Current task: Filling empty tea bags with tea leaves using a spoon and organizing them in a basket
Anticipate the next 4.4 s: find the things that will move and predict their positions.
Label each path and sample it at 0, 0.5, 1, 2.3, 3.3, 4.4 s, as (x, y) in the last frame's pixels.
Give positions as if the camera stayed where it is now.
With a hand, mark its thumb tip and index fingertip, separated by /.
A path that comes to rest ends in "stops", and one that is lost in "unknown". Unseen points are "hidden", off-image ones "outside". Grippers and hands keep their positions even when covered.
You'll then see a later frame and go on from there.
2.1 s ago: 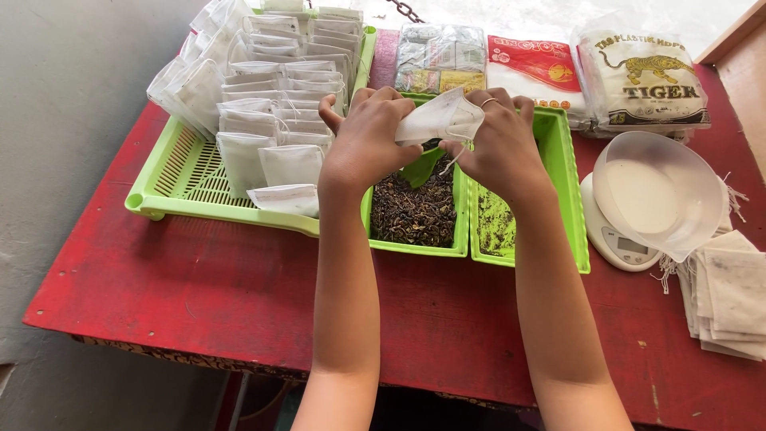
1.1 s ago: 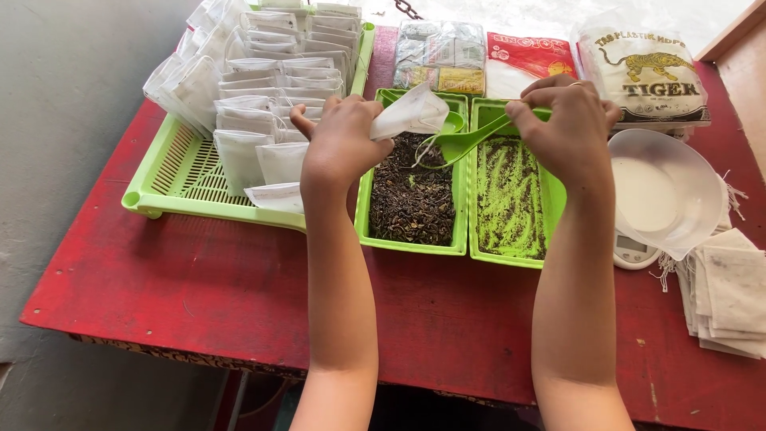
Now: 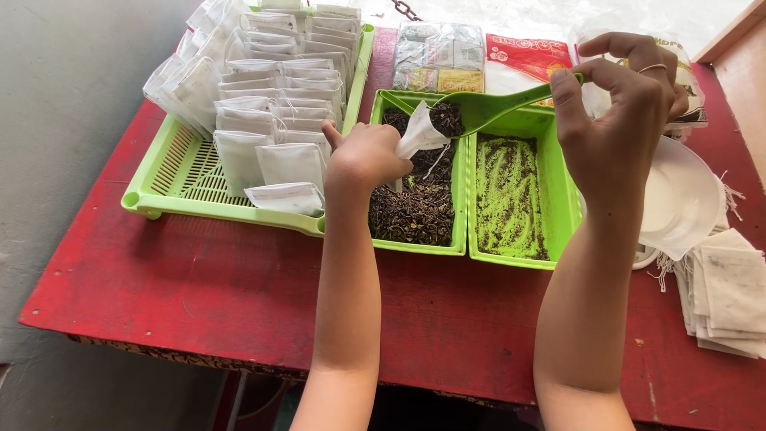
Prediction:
white drawstring tea bag: (418, 134) (420, 122) (410, 105) (448, 112) (463, 110) (483, 86)
green plastic spoon: (485, 109) (467, 78) (483, 120) (432, 174) stops
left hand: (397, 165)/(389, 172) (428, 153)/(403, 159) (416, 129)/(390, 142) (461, 164)/(423, 95) (460, 142)/(452, 116) (466, 143)/(458, 133)
right hand: (560, 72)/(560, 89) (534, 73)/(532, 79) (535, 86)/(543, 89) (485, 94)/(487, 96) (461, 134)/(461, 130) (470, 145)/(475, 118)

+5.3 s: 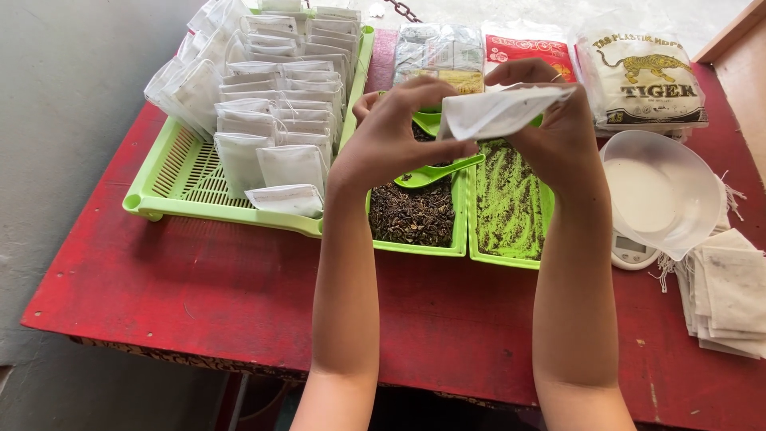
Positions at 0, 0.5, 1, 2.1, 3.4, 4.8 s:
white drawstring tea bag: (497, 111) (484, 105) (475, 114) (458, 118) (456, 104) (678, 175)
left hand: (475, 153)/(465, 104) (471, 166)/(473, 148) (464, 123)/(462, 133) (442, 98)/(431, 101) (432, 85)/(428, 86) (658, 150)/(657, 150)
right hand: (482, 118)/(491, 85) (454, 123)/(466, 104) (488, 115)/(489, 103) (479, 123)/(475, 110) (483, 81)/(493, 74) (727, 168)/(729, 167)

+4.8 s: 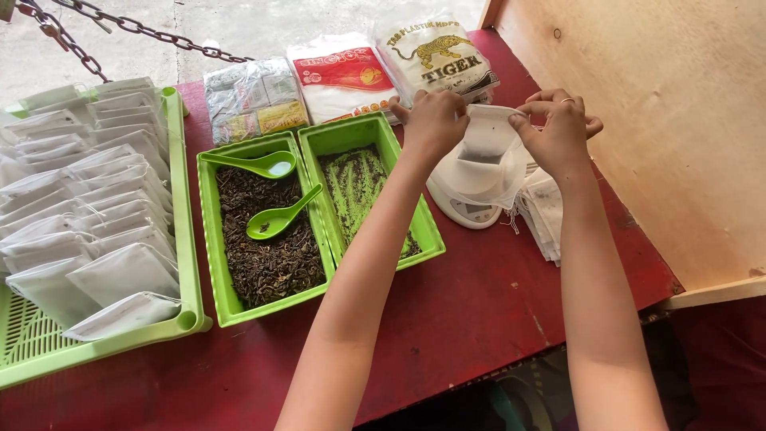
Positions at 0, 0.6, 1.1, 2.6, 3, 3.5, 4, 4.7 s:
white drawstring tea bag: (486, 135) (486, 128) (486, 127) (293, 106) (14, 195) outside outside outside
left hand: (464, 120)/(464, 120) (458, 114)/(460, 107) (457, 126)/(455, 109) (266, 107)/(262, 109) outside outside outside outside
right hand: (513, 119)/(514, 117) (528, 117)/(525, 116) (516, 119)/(514, 117) (328, 64)/(327, 53) (47, 132)/(42, 122) outside outside (27, 201)/outside

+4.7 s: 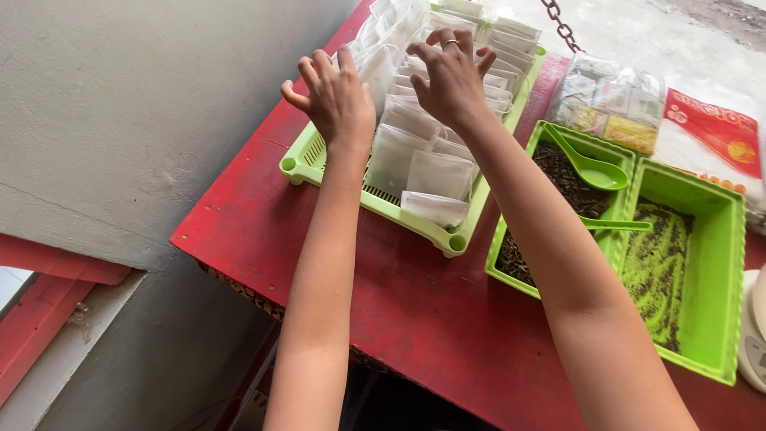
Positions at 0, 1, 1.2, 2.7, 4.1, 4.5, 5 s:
white drawstring tea bag: outside outside outside outside (743, 223) (760, 234) outside
left hand: (360, 90)/(345, 60) outside outside outside (670, 173)/(658, 164) (690, 177)/(683, 176) (688, 180)/(685, 171)
right hand: (413, 80)/(410, 51) outside outside outside (734, 207)/(740, 193) (738, 198)/(748, 191) (736, 197)/(743, 179)

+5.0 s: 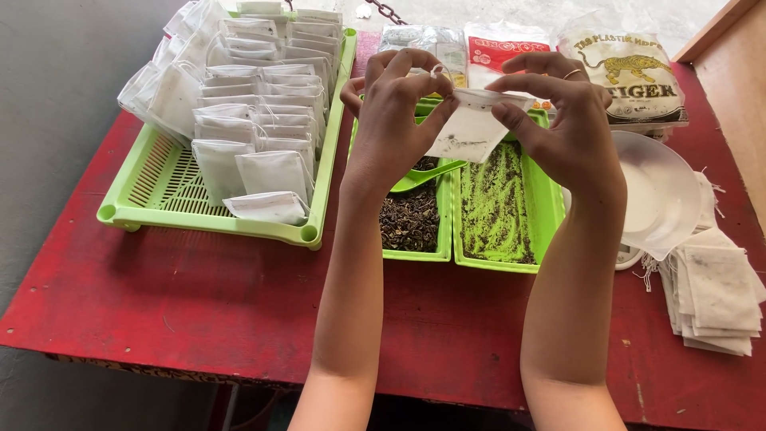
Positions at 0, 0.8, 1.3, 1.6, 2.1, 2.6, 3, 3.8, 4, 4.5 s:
white drawstring tea bag: (468, 127) (478, 140) (465, 135) (472, 128) (464, 128) (464, 138) (457, 141) (484, 119) (485, 118) (416, 108)
left hand: (458, 104)/(453, 97) (487, 123)/(470, 120) (467, 117)/(461, 118) (465, 117)/(455, 112) (449, 115)/(444, 113) (460, 110)/(454, 111) (478, 113)/(462, 99) (460, 180)/(446, 121) (473, 149)/(458, 93) (418, 139)/(416, 104)
right hand: (493, 107)/(490, 89) (474, 113)/(483, 111) (469, 118)/(473, 96) (481, 108)/(492, 98) (490, 108)/(486, 82) (482, 113)/(500, 102) (482, 110)/(490, 103) (537, 80)/(549, 70) (521, 83)/(533, 71) (478, 115)/(481, 81)

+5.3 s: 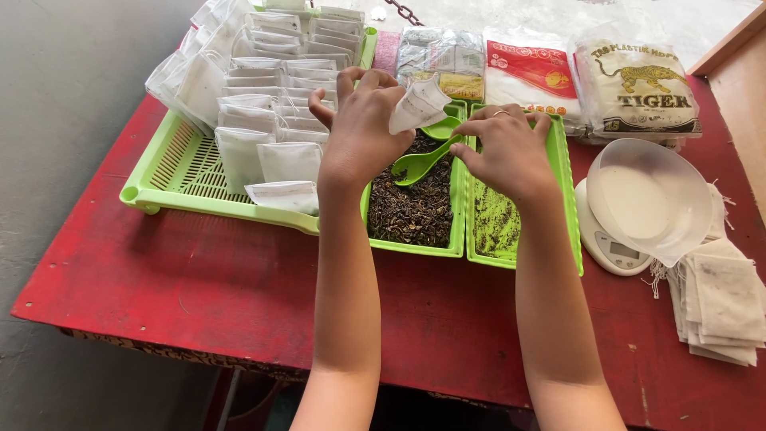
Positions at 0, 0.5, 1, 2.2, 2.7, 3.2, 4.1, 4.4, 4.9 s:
green plastic spoon: (424, 163) (424, 182) (425, 183) (451, 194) (434, 152) (411, 184) (427, 148) (414, 155) (431, 173)
right hand: (449, 147)/(451, 137) (436, 157)/(449, 160) (443, 200)/(492, 210) (488, 172)/(485, 162) (458, 137)/(463, 133) (432, 158)/(438, 154) (447, 138)/(454, 132) (427, 150)/(431, 142) (449, 147)/(454, 152)

